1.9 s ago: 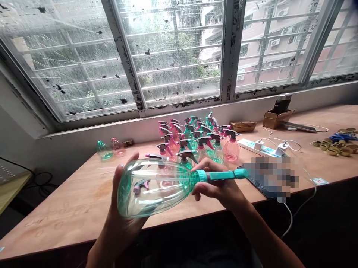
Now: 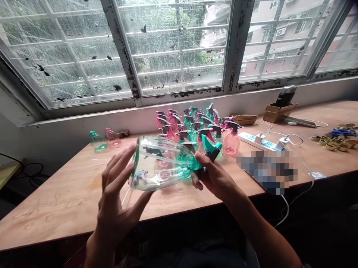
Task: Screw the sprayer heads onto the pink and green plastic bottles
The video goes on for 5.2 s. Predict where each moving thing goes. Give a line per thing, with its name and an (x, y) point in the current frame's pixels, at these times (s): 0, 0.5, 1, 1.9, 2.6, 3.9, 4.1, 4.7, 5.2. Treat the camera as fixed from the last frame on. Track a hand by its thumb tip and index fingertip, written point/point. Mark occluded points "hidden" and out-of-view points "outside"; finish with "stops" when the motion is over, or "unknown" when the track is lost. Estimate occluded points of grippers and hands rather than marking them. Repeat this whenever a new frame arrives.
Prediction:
green plastic bottle: (163, 164) (166, 169) (162, 162) (160, 187) (149, 188) (156, 181) (161, 197) (163, 216) (158, 202)
green and grey sprayer head: (210, 151) (214, 150) (225, 159) (203, 156) (209, 191) (215, 199) (207, 158) (213, 159) (207, 161)
left hand: (155, 186)/(134, 166) (148, 191)/(137, 171) (145, 181)/(133, 168) (170, 213)/(149, 180) (120, 174)/(136, 162) (128, 169)/(149, 154) (165, 215)/(139, 174) unknown
right hand: (195, 153)/(196, 169) (198, 152)/(197, 166) (199, 161)/(200, 179) (189, 154)/(195, 171) (178, 185)/(184, 180) (185, 189)/(189, 181) (192, 154)/(192, 165) (192, 159)/(199, 171) (189, 159)/(194, 171)

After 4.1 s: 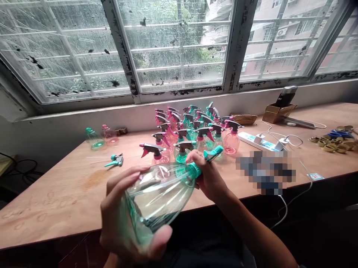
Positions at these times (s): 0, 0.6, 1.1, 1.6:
green plastic bottle: (158, 199) (159, 220) (154, 206) (176, 182)
green and grey sprayer head: (207, 158) (213, 159) (206, 160) (215, 137)
right hand: (191, 153)/(191, 165) (191, 159)/(198, 171) (188, 158)/(193, 171) (207, 155)/(203, 150)

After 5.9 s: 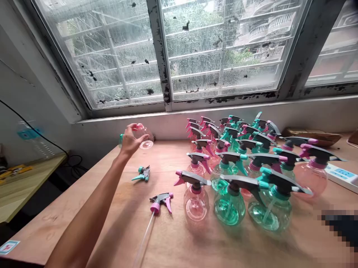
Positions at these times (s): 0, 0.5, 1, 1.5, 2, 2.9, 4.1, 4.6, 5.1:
pink plastic bottle: (143, 137) (144, 170) hidden hidden outside outside hidden hidden hidden
pink and grey sprayer head: (162, 201) (159, 203) (207, 221) outside outside outside outside outside outside

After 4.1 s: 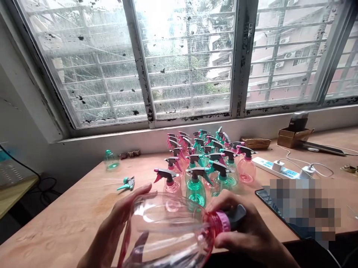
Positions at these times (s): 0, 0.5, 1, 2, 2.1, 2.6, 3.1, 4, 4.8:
pink plastic bottle: (168, 231) (166, 222) (166, 225) (169, 210) (169, 209) (176, 226) (174, 217) (170, 203) (174, 201)
pink and grey sprayer head: (230, 219) (222, 230) (229, 220) (224, 207) (224, 206) (231, 206) (230, 205) (225, 207) (228, 202)
right hand: (214, 251)/(211, 217) (206, 239)/(205, 215) (206, 240)/(210, 211) (206, 216)/(205, 202) (206, 215)/(206, 202) (219, 224)/(211, 206) (216, 218)/(210, 204) (206, 217)/(208, 202) (209, 208)/(209, 200)

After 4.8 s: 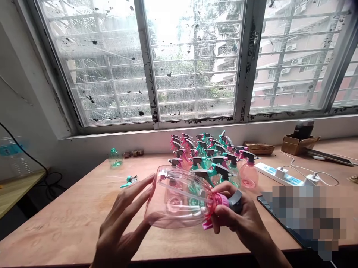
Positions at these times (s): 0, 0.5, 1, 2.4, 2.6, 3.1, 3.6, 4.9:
pink plastic bottle: (179, 198) (176, 197) (171, 211) (163, 223) (164, 214) (168, 205) stops
pink and grey sprayer head: (230, 202) (231, 203) (225, 211) (221, 218) (220, 218) (223, 214) (224, 210) (222, 209)
left hand: (156, 214)/(153, 190) (160, 218)/(154, 189) (157, 227)/(149, 175) (168, 242)/(143, 184) (163, 254)/(148, 179) (167, 237)/(152, 180) (171, 233)/(156, 177) (166, 217)/(147, 174)
right hand: (212, 207)/(212, 200) (215, 210)/(212, 200) (203, 223)/(206, 208) (200, 239)/(202, 220) (199, 232)/(201, 216) (200, 229)/(203, 213) (201, 225)/(205, 209) (201, 225)/(205, 207)

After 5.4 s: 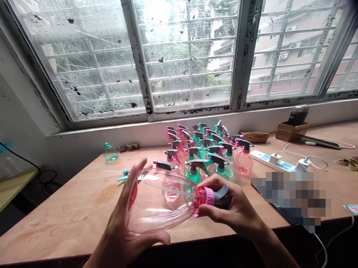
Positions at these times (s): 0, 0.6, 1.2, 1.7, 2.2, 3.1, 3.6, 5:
pink plastic bottle: (161, 201) (160, 199) (159, 203) (158, 198) (159, 206) stops
left hand: (168, 227)/(137, 168) (163, 214)/(138, 168) (154, 216)/(132, 175) (149, 210)/(129, 178) (156, 217)/(131, 178) (157, 226)/(125, 182) unknown
right hand: (196, 213)/(199, 196) (194, 214)/(199, 198) (197, 211)/(200, 198) (196, 211)/(199, 197) (198, 211)/(201, 196) (197, 220)/(199, 200) (199, 220)/(202, 199) (198, 225)/(200, 200)

